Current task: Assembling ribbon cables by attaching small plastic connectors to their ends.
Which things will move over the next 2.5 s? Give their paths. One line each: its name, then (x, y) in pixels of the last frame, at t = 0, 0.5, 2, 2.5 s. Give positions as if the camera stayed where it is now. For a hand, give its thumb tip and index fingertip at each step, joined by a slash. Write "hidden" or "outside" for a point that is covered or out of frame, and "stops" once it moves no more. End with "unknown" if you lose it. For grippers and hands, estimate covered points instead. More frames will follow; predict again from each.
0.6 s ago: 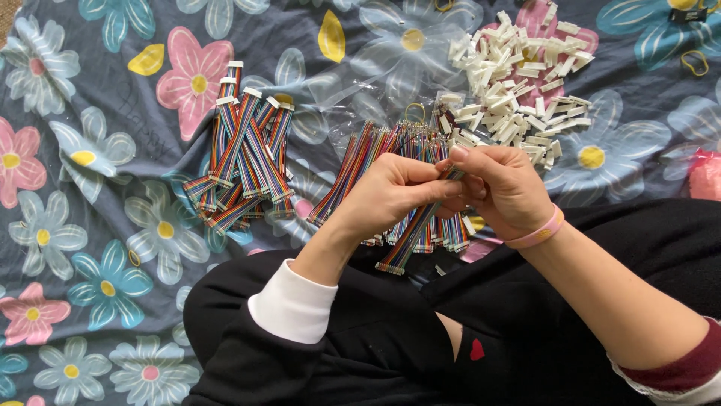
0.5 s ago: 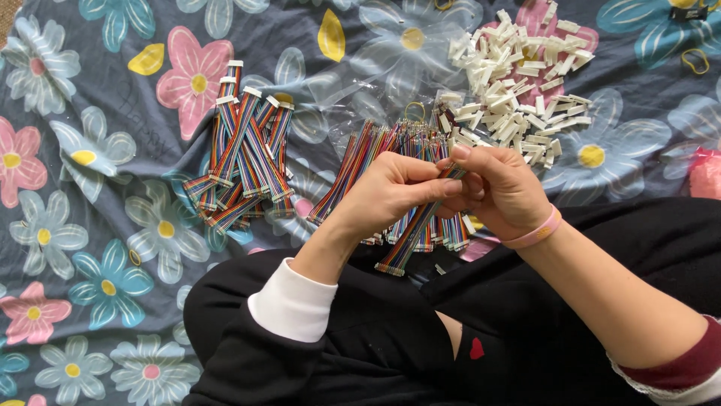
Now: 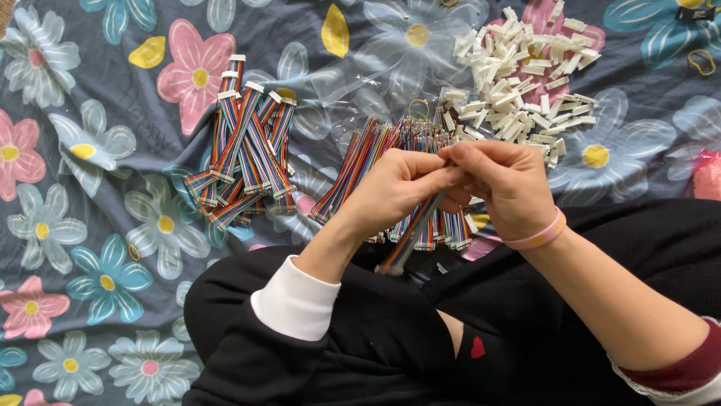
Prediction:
rainbow ribbon cable: (418, 222) (409, 213) (394, 200) (386, 208)
left hand: (462, 176)/(471, 181) (458, 163)/(463, 169) (438, 196)/(445, 198) (429, 200)/(432, 204)
right hand: (453, 148)/(444, 151) (475, 128)/(452, 145) (447, 185)/(434, 167) (452, 185)/(443, 179)

